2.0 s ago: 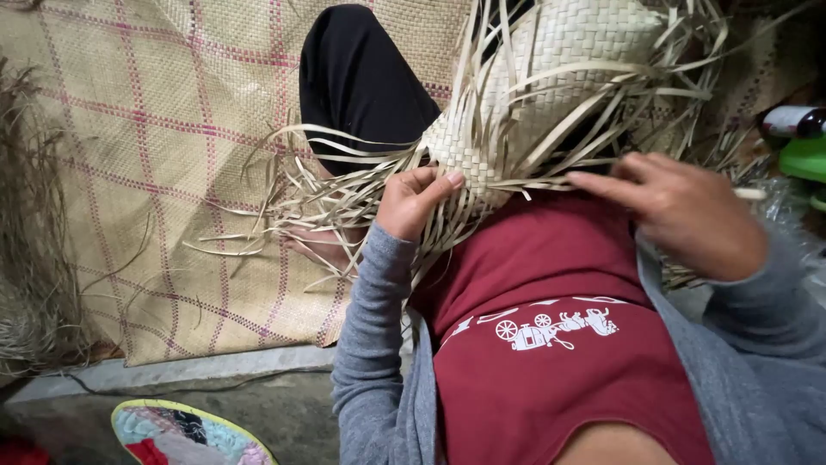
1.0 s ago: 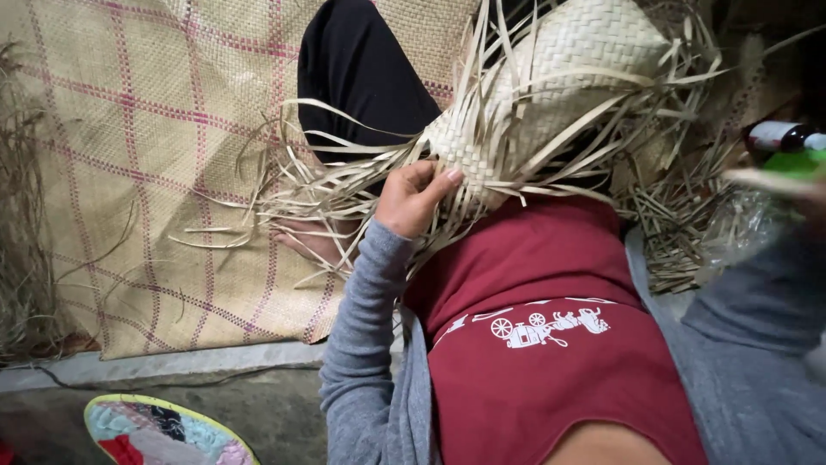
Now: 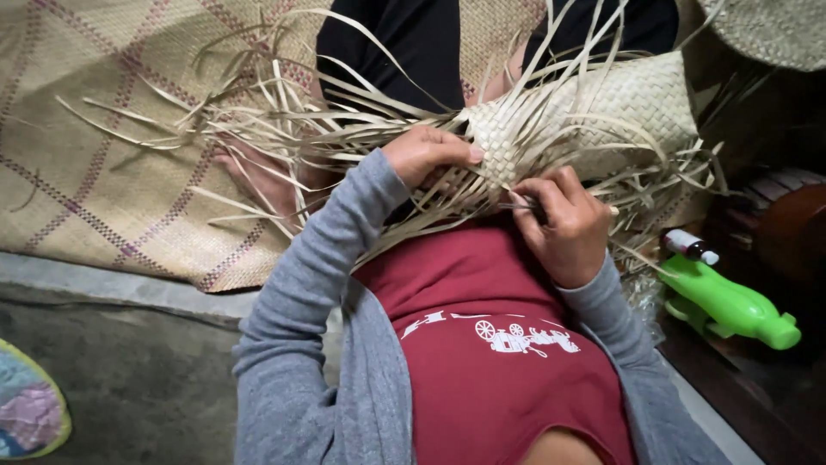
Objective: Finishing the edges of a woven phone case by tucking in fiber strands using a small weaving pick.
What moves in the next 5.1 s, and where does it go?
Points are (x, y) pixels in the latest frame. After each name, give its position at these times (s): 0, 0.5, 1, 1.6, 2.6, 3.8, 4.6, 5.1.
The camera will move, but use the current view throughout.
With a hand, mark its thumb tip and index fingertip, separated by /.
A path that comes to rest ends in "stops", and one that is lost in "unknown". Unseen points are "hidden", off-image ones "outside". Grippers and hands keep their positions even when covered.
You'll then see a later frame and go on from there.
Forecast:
small weaving pick with pale handle: (563, 205) (632, 256) (585, 215) (566, 214) (580, 210) (557, 205) (559, 207) (560, 213)
left hand: (479, 158)/(471, 167) (473, 156)/(462, 173) (490, 209)/(487, 173) (499, 190)/(485, 174) (489, 184)/(477, 170) (494, 180)/(479, 175) (489, 176)/(476, 176) (487, 175)/(474, 174)
right hand: (514, 194)/(517, 191) (593, 239)/(603, 243) (543, 198)/(542, 192) (526, 202)/(536, 205) (525, 196)/(532, 191) (513, 191)/(522, 196) (523, 199)/(531, 205) (528, 202)/(537, 210)

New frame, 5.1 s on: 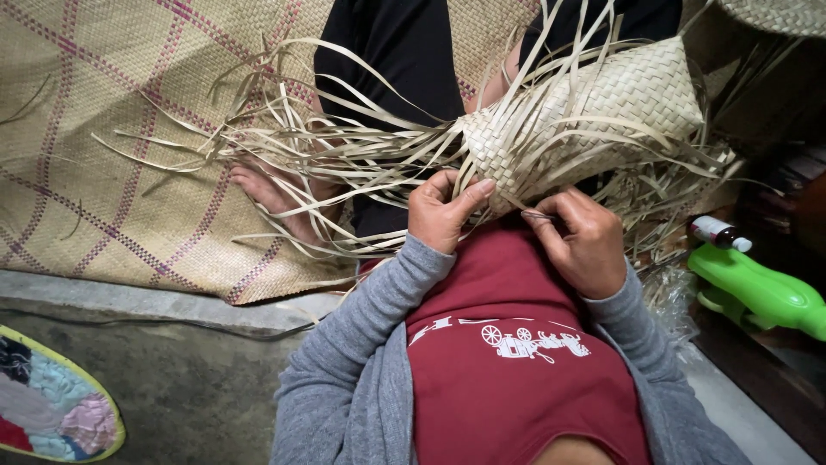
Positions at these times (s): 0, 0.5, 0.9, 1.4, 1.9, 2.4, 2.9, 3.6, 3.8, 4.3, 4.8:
small weaving pick with pale handle: (563, 220) (569, 219) (590, 227) (586, 221) (589, 220) (582, 223) (568, 215) (567, 214) (566, 217) (573, 233) (571, 231)
left hand: (487, 184)/(475, 183) (464, 173)/(459, 173) (459, 166)/(454, 169) (470, 172)/(468, 170) (498, 205)/(480, 169) (493, 203)/(472, 164) (467, 174)/(458, 153) (456, 165)/(460, 152) (458, 166)/(462, 152) (493, 204)/(473, 157) (497, 197)/(470, 146)
right hand: (529, 211)/(539, 218) (530, 204)/(539, 209) (555, 236)/(535, 217) (544, 209)/(542, 197) (528, 210)/(552, 201) (536, 211)/(550, 219) (530, 205)/(540, 204) (522, 210)/(536, 205) (526, 210)/(537, 208) (536, 224)/(544, 227) (532, 224)/(537, 218)

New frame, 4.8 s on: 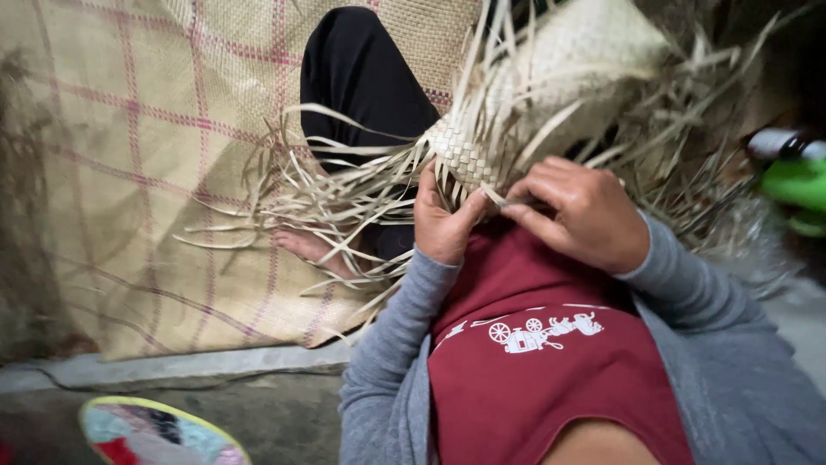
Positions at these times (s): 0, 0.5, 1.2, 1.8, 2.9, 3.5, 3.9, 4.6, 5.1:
woven straw phone case with loose strands: (542, 93) (527, 134) (506, 151) (509, 143) (496, 134) (500, 130) (515, 132) (524, 129) (504, 132)
small weaving pick with pale handle: (552, 204) (537, 224) (478, 152) (477, 135) (511, 151) (503, 139) (507, 120) (519, 112) (565, 90)
left hand: (487, 189)/(448, 151) (482, 204)/(453, 145) (485, 214)/(474, 191) (478, 198)/(471, 182) (469, 193)/(460, 183) (465, 186)/(467, 176) (461, 185)/(437, 154) (453, 182)/(437, 150) (456, 187)/(446, 158)
right hand: (510, 208)/(516, 201) (492, 245)/(485, 220) (441, 162)/(437, 166) (434, 156)/(438, 147) (456, 162)/(471, 156) (452, 179)/(455, 170) (479, 162)/(486, 153) (494, 162)/(505, 150) (510, 117)/(496, 128)

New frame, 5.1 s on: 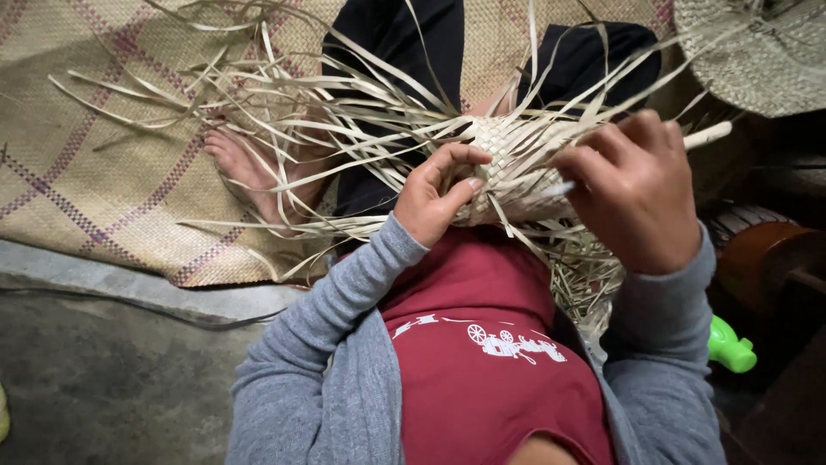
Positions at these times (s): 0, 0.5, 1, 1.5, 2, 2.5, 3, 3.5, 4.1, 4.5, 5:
woven straw phone case with loose strands: (549, 165) (567, 150) (572, 148) (577, 143) (582, 144) (586, 140) (585, 144) (584, 144) (585, 146) (589, 151) (594, 151)
small weaving pick with pale handle: (635, 160) (637, 257) (556, 236) (562, 230) (557, 225) (563, 226) (557, 228) (556, 233) (556, 235) stops
left hand: (475, 189)/(484, 159) (477, 176)/(486, 149) (497, 180)/(483, 137) (486, 174)/(477, 139) (495, 180)/(471, 147) (498, 181)/(479, 145) (494, 181)/(485, 149) (498, 184)/(493, 149) (495, 187)/(496, 158) (499, 189)/(492, 158) (502, 197)/(497, 169)
right hand: (571, 156)/(563, 159) (555, 291)/(570, 205) (525, 221)/(509, 192) (538, 221)/(520, 207) (538, 216)/(523, 202) (544, 225)/(528, 201) (537, 225)/(527, 206) (548, 230)/(525, 210) (551, 232)/(524, 212) (547, 241)/(528, 214) (564, 232)/(536, 214)

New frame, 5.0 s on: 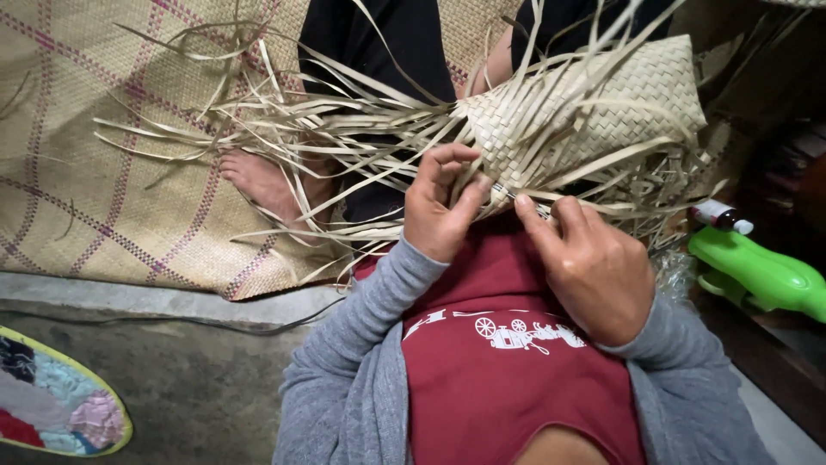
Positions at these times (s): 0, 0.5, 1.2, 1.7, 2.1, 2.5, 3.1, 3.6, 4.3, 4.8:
small weaving pick with pale handle: (552, 225) (553, 224) (552, 223) (552, 220) (554, 219) (555, 221) (549, 216) (548, 218) (539, 214) (536, 215)
left hand: (488, 184)/(475, 156) (487, 181)/(478, 162) (483, 180)/(472, 150) (487, 183)/(476, 145) (488, 185)/(480, 150) (490, 186)/(479, 151) (472, 186)/(479, 178) (479, 195)/(485, 197) outside (54, 377)/(59, 385)
right hand: (554, 217)/(521, 201) (552, 217)/(523, 201) (545, 219)/(515, 198) (539, 211)/(516, 197) (542, 214)/(516, 199) (541, 213)/(520, 202) (526, 207)/(523, 202) stops

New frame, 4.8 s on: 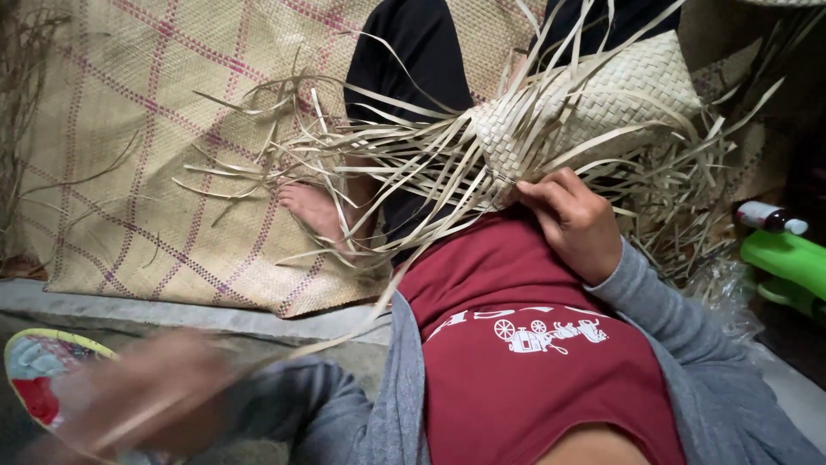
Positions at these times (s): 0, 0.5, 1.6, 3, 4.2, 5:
woven straw phone case with loose strands: (581, 110) (582, 103) (592, 107) (591, 112) (599, 113) (577, 103)
left hand: (156, 356)/(158, 362) (491, 207)/(494, 200) (481, 192)/(481, 185) (501, 194)/(490, 171) (484, 176)/(493, 174) (512, 158)/(504, 165)
right hand: (531, 202)/(523, 186) (522, 196)/(521, 185) (528, 197)/(530, 193) (532, 200)/(528, 197) (550, 212)/(523, 193) (517, 196)/(503, 174)

